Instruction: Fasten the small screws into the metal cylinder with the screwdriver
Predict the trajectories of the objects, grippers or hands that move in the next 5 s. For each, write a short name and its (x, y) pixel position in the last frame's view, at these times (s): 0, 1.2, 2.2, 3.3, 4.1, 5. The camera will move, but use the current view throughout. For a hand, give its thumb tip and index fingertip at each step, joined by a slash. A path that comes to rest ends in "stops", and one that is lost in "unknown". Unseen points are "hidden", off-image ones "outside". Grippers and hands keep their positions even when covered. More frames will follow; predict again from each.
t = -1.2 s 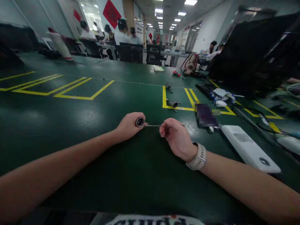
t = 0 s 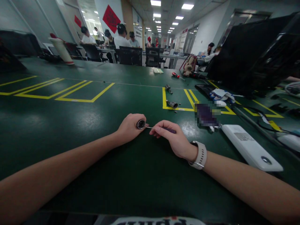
right hand: (155, 128)/(152, 132) (159, 125)/(156, 128) (161, 123)/(160, 127) (152, 132)/(150, 134) (154, 129)/(150, 129) (160, 123)/(155, 126)

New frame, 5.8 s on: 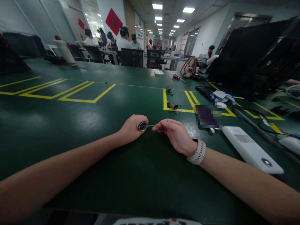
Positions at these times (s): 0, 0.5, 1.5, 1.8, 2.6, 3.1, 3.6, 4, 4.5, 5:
metal cylinder: (142, 126) (143, 127) (143, 126) (143, 127) (143, 125) (141, 123) (141, 122) (142, 120) (140, 118) (143, 117)
purple-handled screwdriver: (160, 126) (161, 129) (160, 126) (161, 125) (161, 125) (162, 125) (166, 125) (168, 128) stops
left hand: (145, 127)/(144, 128) (143, 126)/(144, 129) (144, 127)/(144, 128) (146, 127)/(145, 129) (145, 127)/(144, 128) (142, 124)/(142, 126) (145, 122)/(142, 124) (148, 123)/(144, 120) (147, 122)/(145, 114) (144, 121)/(146, 111)
right hand: (162, 122)/(158, 126) (158, 126)/(154, 130) (160, 122)/(157, 126) (162, 121)/(159, 125) (162, 121)/(159, 125) (164, 122)/(162, 126) (164, 122)/(164, 128) (165, 119)/(166, 130) (166, 121)/(168, 132) (164, 121)/(165, 134)

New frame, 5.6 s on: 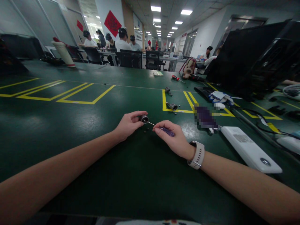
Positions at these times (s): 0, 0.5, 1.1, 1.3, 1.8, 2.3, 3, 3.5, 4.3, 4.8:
metal cylinder: (144, 119) (145, 119) (144, 120) (144, 120) (144, 121) (144, 122) (151, 138) (137, 129) stops
purple-handled screwdriver: (162, 129) (156, 132) (157, 133) (156, 134) (156, 136) (156, 136) (186, 133) (170, 124) (169, 127) (169, 149)
left hand: (146, 124)/(147, 113) (146, 124)/(148, 114) (147, 123)/(148, 115) (148, 123)/(149, 115) (148, 122)/(149, 116) (148, 122)/(149, 116) (155, 139)/(158, 129) (141, 131)/(144, 122) (140, 129)/(142, 120) (143, 131)/(143, 121)
right hand: (156, 130)/(153, 130) (152, 136)/(148, 133) (152, 136)/(148, 134) (152, 137)/(147, 135) (152, 139)/(146, 136) (152, 138)/(146, 137) (172, 120)/(178, 146) (163, 116)/(169, 127) (156, 129)/(165, 138) (160, 148)/(161, 153)

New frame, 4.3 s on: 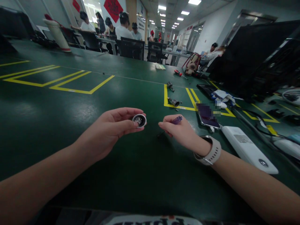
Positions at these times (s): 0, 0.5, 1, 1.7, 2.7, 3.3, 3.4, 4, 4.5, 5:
metal cylinder: (139, 121) (140, 122) (143, 129) (136, 123) (137, 117) (142, 125) (143, 127) (141, 129) (141, 114) (138, 102)
purple-handled screwdriver: (172, 122) (173, 146) (165, 155) (173, 141) (163, 137) (165, 145) (165, 145) (164, 150) (172, 125) (163, 110)
small dark screw: hidden (150, 121) hidden hidden (144, 136) hidden hidden hidden hidden hidden
left hand: (142, 123)/(144, 114) (145, 126)/(145, 115) (148, 131)/(149, 122) (143, 123)/(144, 116) (143, 121)/(141, 111) (145, 129)/(145, 120) (146, 129)/(146, 121) (143, 128)/(146, 123) (143, 119)/(146, 108) (146, 107)/(141, 102)
right hand: (158, 124)/(167, 135) (163, 145)/(164, 150) (152, 151)/(155, 155) (163, 137)/(158, 140) (152, 133)/(152, 143) (154, 144)/(152, 144) (154, 144)/(151, 144) (152, 146)/(150, 146) (161, 120)/(159, 126) (155, 108)/(156, 110)

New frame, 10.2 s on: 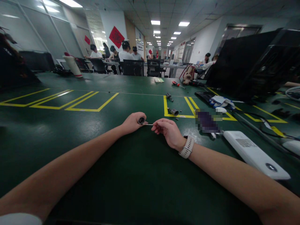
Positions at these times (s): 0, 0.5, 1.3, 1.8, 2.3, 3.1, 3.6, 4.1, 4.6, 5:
right hand: (157, 123)/(154, 126) (157, 124)/(155, 126) (158, 124)/(155, 127) (153, 125)/(150, 124) (150, 127)/(146, 128) (150, 127)/(146, 126) (151, 127)/(146, 125) (151, 128)/(146, 129) (153, 126)/(149, 129) (153, 125)/(150, 126)

